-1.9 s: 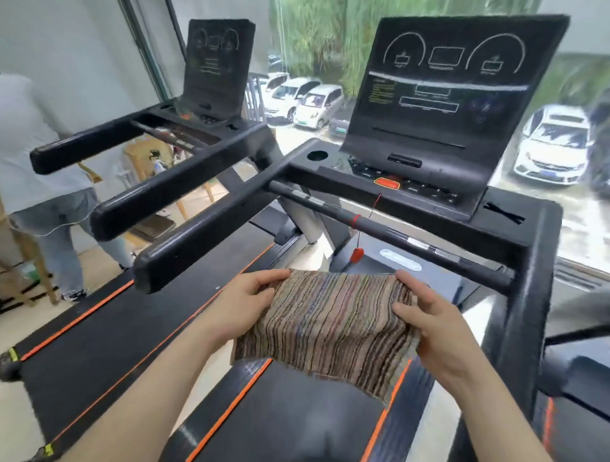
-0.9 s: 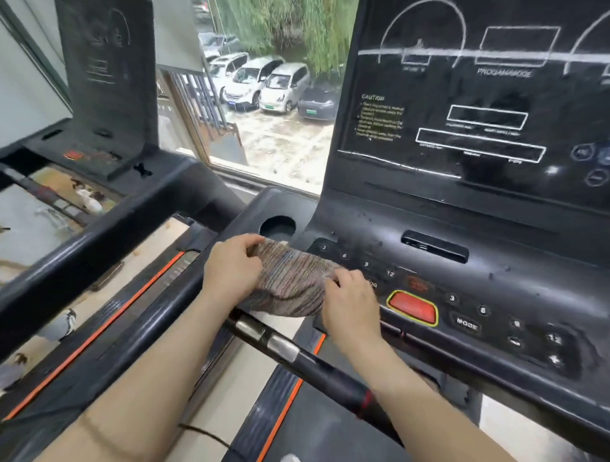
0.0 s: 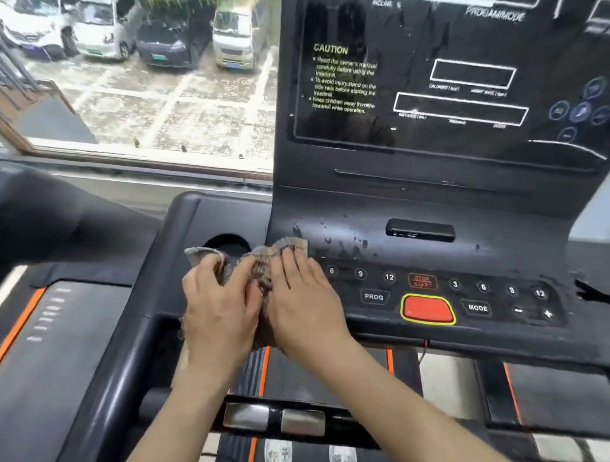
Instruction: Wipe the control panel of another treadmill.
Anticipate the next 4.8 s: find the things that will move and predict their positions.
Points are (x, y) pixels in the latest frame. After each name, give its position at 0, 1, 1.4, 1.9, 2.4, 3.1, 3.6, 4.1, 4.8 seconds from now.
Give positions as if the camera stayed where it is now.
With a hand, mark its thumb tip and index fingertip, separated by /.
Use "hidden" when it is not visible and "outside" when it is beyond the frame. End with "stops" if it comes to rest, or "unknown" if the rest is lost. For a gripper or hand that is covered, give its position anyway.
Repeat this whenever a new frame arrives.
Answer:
striped cleaning cloth: (262, 281) (333, 296) (341, 293) (332, 292) (291, 294) (303, 299) (270, 290) (341, 247) (410, 265)
left hand: (249, 281)/(245, 259) (313, 294)/(323, 275) (314, 290)/(326, 278) (305, 256)/(304, 234) (265, 270)/(269, 251) (249, 249)/(258, 231) (234, 243)/(237, 233) (245, 240)/(252, 233) (265, 249)/(261, 244)
right hand: (273, 290)/(281, 256) (322, 289)/(335, 256) (323, 279)/(345, 245) (311, 253)/(324, 220) (277, 268)/(274, 234) (275, 275)/(291, 239) (254, 228)/(263, 230) (357, 220)/(343, 205) (353, 266)/(352, 237)

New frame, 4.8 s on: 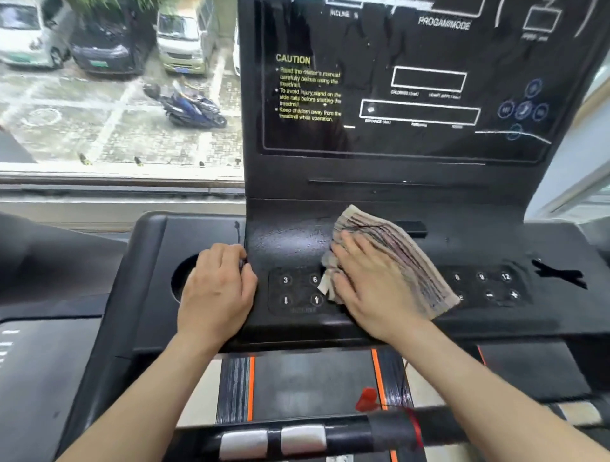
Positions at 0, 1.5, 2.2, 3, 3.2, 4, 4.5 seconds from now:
striped cleaning cloth: (391, 265) (520, 284) (547, 280) (555, 272) (557, 282) (494, 258) (491, 248)
left hand: (246, 265)/(240, 260) (407, 313)/(409, 297) (468, 294)/(460, 279) (463, 300)/(467, 284) (473, 297)/(471, 282) (399, 246)/(385, 224) (381, 258)/(372, 226)
right hand: (336, 272)/(331, 243) (474, 273)/(476, 241) (505, 276)/(510, 247) (509, 262)/(529, 220) (512, 279)/(521, 243) (449, 275)/(438, 231) (454, 248)/(442, 219)

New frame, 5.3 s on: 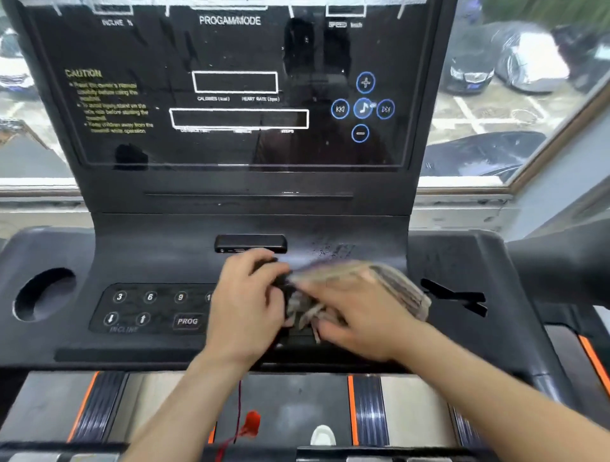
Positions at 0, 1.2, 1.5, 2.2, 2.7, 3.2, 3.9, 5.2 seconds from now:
striped cleaning cloth: (357, 295) (363, 311) (179, 314) (146, 302) (135, 313) (147, 310) (125, 283) (127, 306)
left hand: (267, 288)/(284, 267) (169, 310)/(191, 287) (86, 321)/(118, 289) (73, 299)/(88, 281) (86, 254)/(70, 236) (119, 250)/(118, 249) (85, 297)/(94, 290) (52, 292)/(65, 288)
right hand: (319, 312)/(299, 273) (308, 309)/(324, 268) (100, 325)/(121, 293) (92, 296)/(90, 268) (163, 289)/(178, 260) (164, 274)/(168, 261) (152, 272)/(163, 269) (85, 349)/(87, 308)

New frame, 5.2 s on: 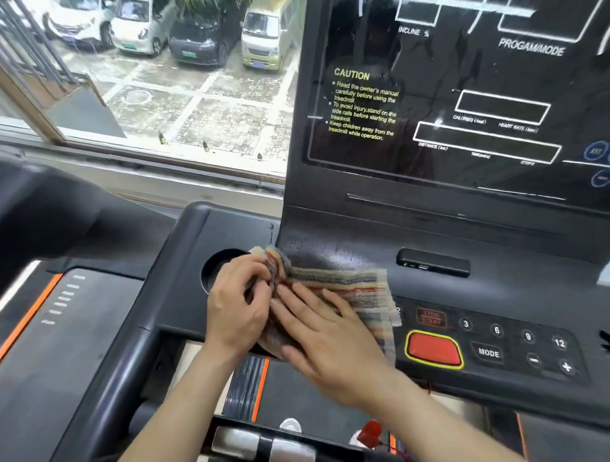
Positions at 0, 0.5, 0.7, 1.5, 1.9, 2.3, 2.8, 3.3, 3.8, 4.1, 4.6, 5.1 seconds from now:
striped cleaning cloth: (324, 305) (334, 295) (348, 270) (475, 310) (396, 308) (469, 287) (490, 289) (367, 264) (349, 225) (362, 218) (465, 246) (413, 233)
left hand: (261, 279)/(269, 276) (270, 275)/(274, 271) (281, 277)/(283, 265) (285, 283)/(281, 255) (292, 280)/(286, 245) (291, 283)/(284, 249) (303, 287)/(284, 253) (306, 286)/(284, 253) (308, 290)/(294, 258) (362, 228)/(362, 207) (343, 223)/(349, 191) (410, 220)/(406, 181)
right hand: (284, 339)/(276, 297) (314, 326)/(299, 293) (339, 297)/(323, 264) (420, 316)/(431, 282) (383, 327)/(382, 292) (421, 271)/(438, 245) (437, 272)/(441, 264) (337, 249)/(336, 237) (347, 204)/(347, 198) (369, 201)/(364, 203) (477, 237)/(481, 220) (422, 216)/(424, 214)

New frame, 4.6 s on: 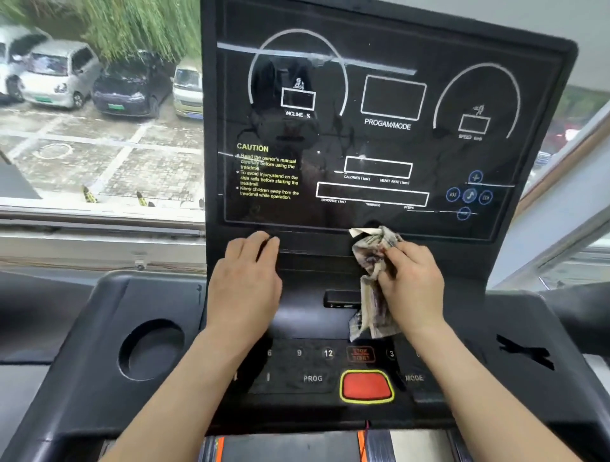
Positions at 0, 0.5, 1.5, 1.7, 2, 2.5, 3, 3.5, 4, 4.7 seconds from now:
striped cleaning cloth: (378, 281) (332, 277) (466, 305) (480, 337) (494, 359) (474, 327) (440, 340) (343, 319) (315, 238) (242, 176)
left hand: (267, 277)/(269, 246) (325, 267)/(317, 232) (458, 333)/(455, 301) (472, 341)/(472, 324) (480, 360)/(472, 341) (463, 332)/(459, 317) (391, 332)/(393, 298) (305, 349)/(303, 311) (262, 278)/(256, 250) (215, 211)/(211, 201)
right hand: (386, 271)/(386, 256) (338, 260)/(339, 258) (472, 282)/(469, 285) (482, 325)/(478, 304) (492, 344)/(484, 318) (474, 318)/(475, 295) (427, 342)/(418, 307) (341, 318)/(318, 311) (310, 261)/(302, 227) (239, 192)/(227, 164)

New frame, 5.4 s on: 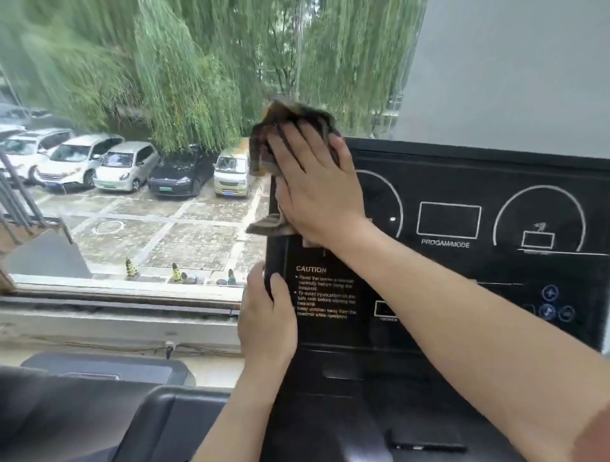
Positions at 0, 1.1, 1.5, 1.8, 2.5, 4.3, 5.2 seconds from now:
striped cleaning cloth: (294, 167) (382, 175) (324, 259) (432, 190) (505, 202) (597, 206) (368, 183)
left hand: (273, 281)/(272, 265) (275, 234)/(269, 234) (275, 238)/(270, 238) (315, 287)/(278, 240) (516, 235)/(536, 191) outside (300, 163)/(307, 137)
right hand: (283, 180)/(280, 145) (396, 125)/(397, 145) (318, 270)/(317, 232) (416, 198)/(434, 163) (488, 230)/(493, 185) (576, 167)/(576, 153) (311, 165)/(309, 121)

